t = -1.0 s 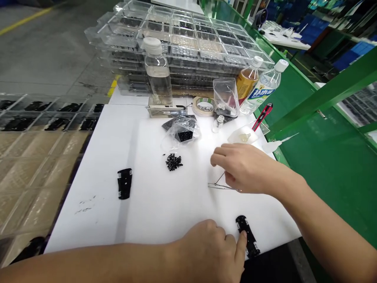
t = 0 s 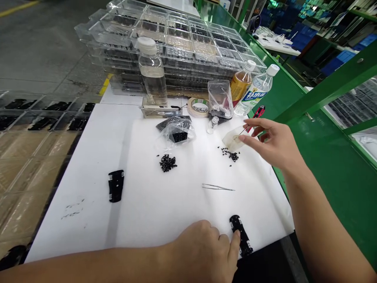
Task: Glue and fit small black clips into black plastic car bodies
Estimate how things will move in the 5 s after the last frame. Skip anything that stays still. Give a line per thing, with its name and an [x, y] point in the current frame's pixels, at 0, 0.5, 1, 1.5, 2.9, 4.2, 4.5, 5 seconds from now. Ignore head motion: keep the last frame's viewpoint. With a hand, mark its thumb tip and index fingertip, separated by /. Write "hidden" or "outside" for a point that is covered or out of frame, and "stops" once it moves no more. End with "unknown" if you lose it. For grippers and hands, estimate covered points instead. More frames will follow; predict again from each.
metal tweezers: [218, 187] [242, 179] [270, 153] stops
right hand: [247, 134]/[250, 127] [219, 185]/[212, 182] [247, 149]/[248, 148] stops

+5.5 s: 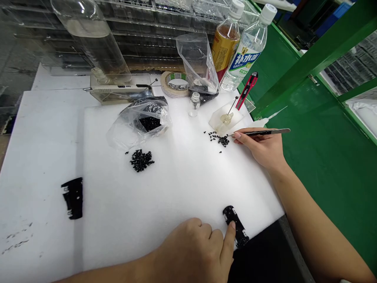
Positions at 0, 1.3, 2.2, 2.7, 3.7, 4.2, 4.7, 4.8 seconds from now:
metal tweezers: [261, 133] [261, 133] [260, 133] [258, 148] [264, 184] [296, 233] [291, 239] [288, 230]
small black clip: hidden hidden hidden [226, 165] [226, 165] [237, 210] [234, 210] hidden
right hand: [236, 134]/[236, 133] [236, 134]/[236, 132] [237, 131]/[237, 131] [235, 162]/[234, 159] [235, 173]/[231, 168] [252, 219]/[247, 211] [247, 222]/[241, 213] [250, 216]/[247, 207]

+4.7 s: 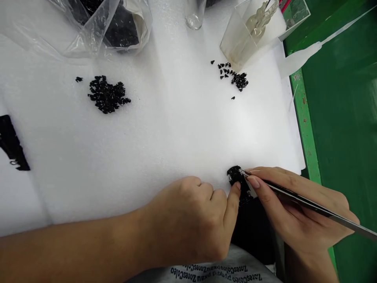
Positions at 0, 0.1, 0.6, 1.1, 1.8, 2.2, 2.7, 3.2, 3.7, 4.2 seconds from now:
metal tweezers: [309, 204] [307, 195] [308, 187] [306, 186] [308, 185] [307, 104] [197, 105] stops
thin needle with black head: [267, 5] [267, 5] [267, 5] [267, 5] [267, 5] [267, 5] [268, 1] hidden [276, 168] [311, 151]
right hand: [253, 183]/[255, 174] [260, 177]/[264, 167] [253, 177]/[255, 170] [254, 175]/[257, 168] [251, 175]/[252, 166] [211, 122]/[214, 123] outside unknown

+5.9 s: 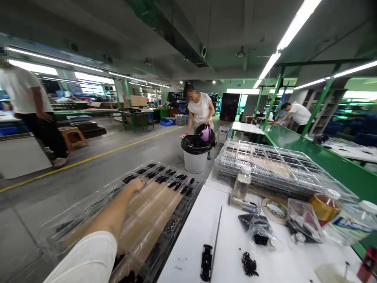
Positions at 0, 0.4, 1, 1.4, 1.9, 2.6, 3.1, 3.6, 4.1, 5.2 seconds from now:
black plastic car body: hidden hidden [208, 231] outside outside outside outside outside outside outside

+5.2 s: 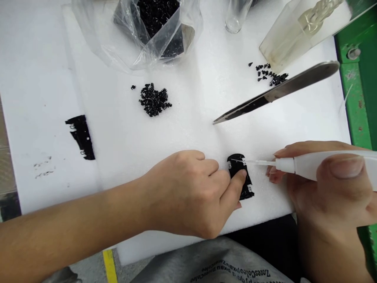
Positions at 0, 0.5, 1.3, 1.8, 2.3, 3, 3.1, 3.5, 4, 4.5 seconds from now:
metal tweezers: [276, 93] [276, 93] [276, 93] [250, 108] [226, 87] [211, 98] [209, 98] [214, 95] [215, 101] [212, 104]
white glue bottle with long nozzle: hidden hidden [357, 57] [346, 66] stops
left hand: [233, 195]/[243, 176] [232, 196]/[243, 176] [233, 196]/[241, 175] [236, 202]/[232, 177] [226, 189]/[216, 197] [232, 203]/[213, 217] [235, 207]/[212, 219] [233, 205]/[214, 216] [238, 215]/[216, 216] [234, 211]/[212, 220]

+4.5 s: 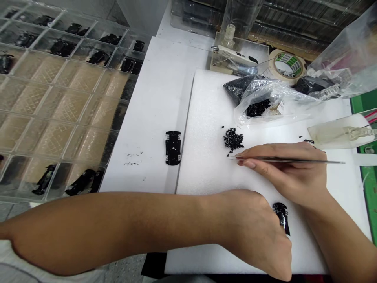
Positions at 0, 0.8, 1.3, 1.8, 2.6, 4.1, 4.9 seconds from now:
metal tweezers: [287, 160] [282, 155] [282, 155] [367, 252] [338, 266] [330, 255] [334, 277]
black plastic car body: [282, 220] [282, 221] [282, 221] [282, 221] [278, 212] hidden [278, 213]
small black clip: [228, 155] [226, 156] [226, 159] [292, 199] [268, 197] [267, 192] [278, 207]
left hand: [277, 247]/[254, 250] [273, 240]/[255, 245] [271, 239]/[254, 242] [276, 234]/[265, 234] [272, 249]/[270, 253] [270, 249]/[267, 259] [271, 251]/[271, 252]
right hand: [245, 162]/[243, 156] [244, 162]/[241, 153] [243, 163]/[240, 156] [312, 224]/[329, 217] [291, 224]/[294, 215] [280, 216]/[290, 205] [287, 226]/[291, 221]

